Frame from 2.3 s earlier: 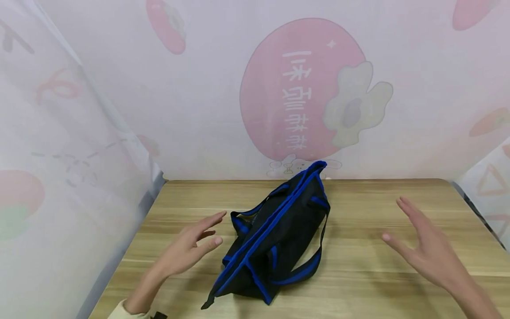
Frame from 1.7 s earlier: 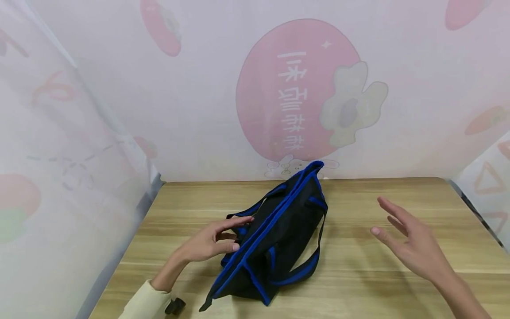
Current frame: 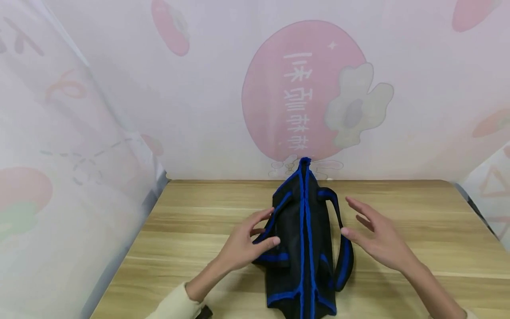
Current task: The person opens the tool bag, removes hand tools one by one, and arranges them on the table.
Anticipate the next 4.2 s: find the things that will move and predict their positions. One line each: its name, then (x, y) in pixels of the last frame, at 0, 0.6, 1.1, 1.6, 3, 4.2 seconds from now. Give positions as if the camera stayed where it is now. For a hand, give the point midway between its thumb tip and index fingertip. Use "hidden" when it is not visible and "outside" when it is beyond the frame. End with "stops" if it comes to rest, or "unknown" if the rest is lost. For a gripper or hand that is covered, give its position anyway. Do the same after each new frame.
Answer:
left hand: (267, 223) (275, 209) (274, 212) (271, 198) (281, 167) (288, 164)
right hand: (333, 212) (311, 208) (309, 207) (318, 200) (306, 165) (299, 164)

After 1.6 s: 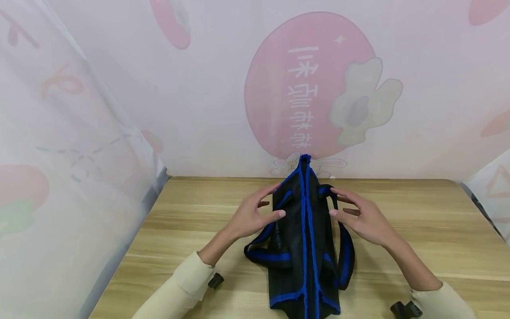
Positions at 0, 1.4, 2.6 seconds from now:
left hand: (273, 197) (284, 165) (290, 163)
right hand: (321, 199) (309, 163) (302, 162)

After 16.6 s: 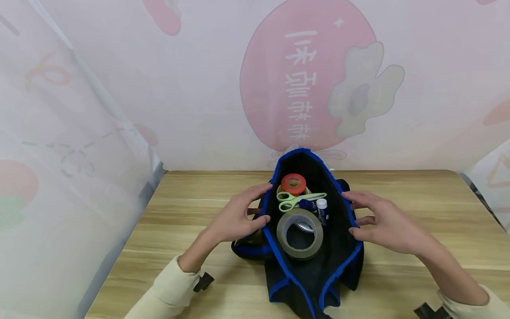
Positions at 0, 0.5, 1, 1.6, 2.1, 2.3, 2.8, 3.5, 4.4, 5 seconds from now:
roll of clear packing tape: (300, 234) (300, 234) (300, 234) (300, 234) (298, 233) (298, 233) (298, 232) (300, 234) (310, 210) (341, 187)
right hand: (335, 210) (330, 202) (308, 205) (296, 212) (295, 217) (296, 218) (298, 217) (299, 216) (313, 193) (348, 172)

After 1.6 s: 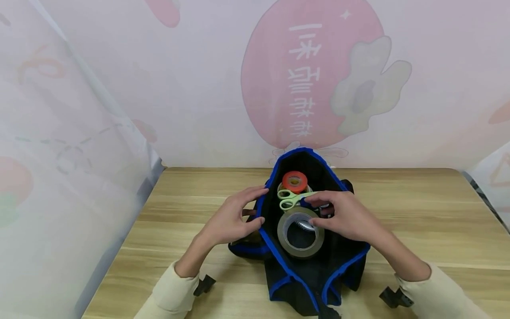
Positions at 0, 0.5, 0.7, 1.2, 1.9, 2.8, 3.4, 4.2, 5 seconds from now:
roll of clear packing tape: (300, 232) (300, 232) (300, 232) (300, 232) (301, 233) (312, 209) (345, 186) (373, 175) (385, 179)
right hand: (298, 211) (296, 216) (297, 217) (299, 216) (301, 215) (316, 192) (351, 171) (381, 163) (391, 170)

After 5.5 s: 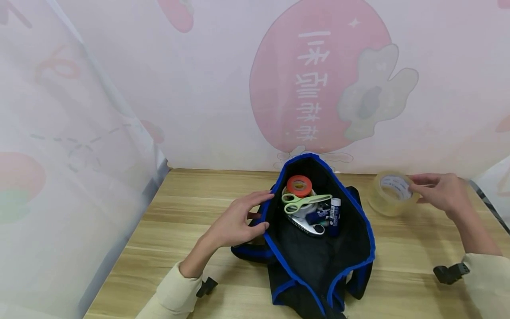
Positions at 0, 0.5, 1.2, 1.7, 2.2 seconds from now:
right hand: (397, 183) (395, 186) (375, 177) (356, 173) (335, 175)

